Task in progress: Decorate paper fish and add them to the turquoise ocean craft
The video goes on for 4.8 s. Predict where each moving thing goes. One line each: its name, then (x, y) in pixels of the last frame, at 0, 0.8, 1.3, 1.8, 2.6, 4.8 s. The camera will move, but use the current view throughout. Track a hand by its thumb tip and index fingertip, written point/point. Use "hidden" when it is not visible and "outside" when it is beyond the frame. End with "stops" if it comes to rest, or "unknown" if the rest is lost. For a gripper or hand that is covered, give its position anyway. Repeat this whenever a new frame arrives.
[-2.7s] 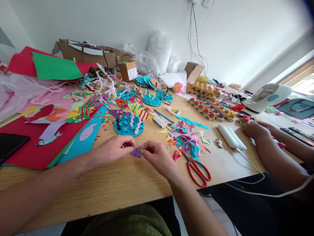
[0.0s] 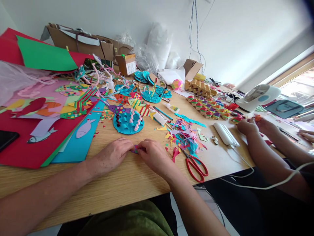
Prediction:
left hand: (128, 148)/(136, 153) (126, 139)/(131, 140) (137, 144)/(140, 146) (132, 153)/(144, 153) (116, 130)/(116, 132) (113, 108)/(113, 105)
right hand: (140, 149)/(137, 152) (186, 156)/(183, 161) (192, 145)/(186, 147) (188, 145)/(183, 146) (179, 137)/(176, 139) (178, 161)/(174, 167)

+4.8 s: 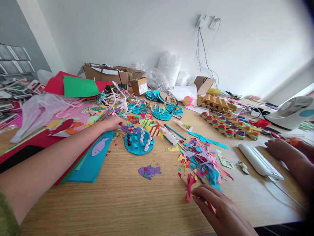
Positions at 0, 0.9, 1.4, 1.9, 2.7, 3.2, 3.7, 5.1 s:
tiny yellow dot sticker: hidden hidden (144, 164) (148, 163) (150, 163) (152, 166) (153, 167) hidden
left hand: (126, 126)/(126, 123) (135, 157)/(131, 156) (148, 166)/(145, 166) (153, 167)/(151, 168) (155, 165)/(153, 166) (158, 168)/(155, 170) (158, 169)/(155, 170) (136, 172)/(143, 176)
right hand: (194, 194)/(190, 201) (147, 173)/(145, 173) (145, 165)/(144, 169) (150, 165)/(149, 170) (152, 166)/(152, 170) (155, 168)/(156, 172) (156, 169)/(157, 173) (152, 170)/(150, 172)

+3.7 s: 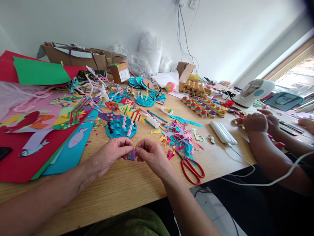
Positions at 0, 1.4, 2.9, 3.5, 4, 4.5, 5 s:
tiny yellow dot sticker: (134, 148) hidden (132, 154) stops
left hand: (136, 148)/(135, 150) (119, 155)/(126, 158) (119, 155)/(126, 158) (118, 155)/(125, 158) (118, 155)/(125, 158) (117, 155)/(124, 158) (118, 154)/(125, 155)
right hand: (136, 150)/(137, 152) (135, 152)/(133, 154) (136, 149)/(133, 152) (135, 151)/(132, 154) (135, 152)/(132, 155) (134, 152)/(132, 154) (138, 173)/(134, 178)

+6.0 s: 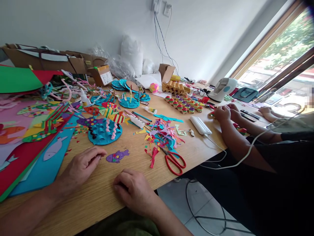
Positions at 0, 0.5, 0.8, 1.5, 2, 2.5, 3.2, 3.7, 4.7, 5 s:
right hand: (116, 187)/(113, 190) (116, 187)/(113, 192) (115, 188)/(113, 192) (129, 184)/(125, 188) (147, 170)/(144, 175) (146, 163)/(145, 170) (144, 165)/(143, 173) (144, 170)/(142, 177) stops

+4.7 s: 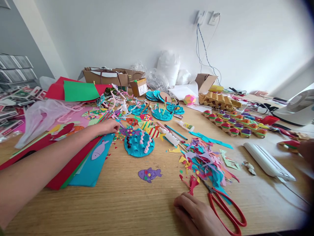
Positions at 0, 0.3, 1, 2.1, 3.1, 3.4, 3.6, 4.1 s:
left hand: (119, 132)/(119, 129) (121, 129)/(122, 127) (116, 126)/(113, 128) (142, 160)/(142, 167) (146, 165)/(143, 171) (144, 165)/(142, 171) (146, 166)/(145, 172) (146, 166)/(145, 171)
right hand: (179, 207)/(175, 215) (178, 207)/(176, 216) (179, 206)/(175, 214) (147, 167)/(144, 169) (148, 168)/(147, 170) stops

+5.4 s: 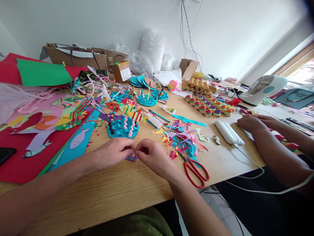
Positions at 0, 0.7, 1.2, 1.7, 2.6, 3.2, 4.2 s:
left hand: (132, 150)/(132, 156) (121, 158)/(126, 162) stops

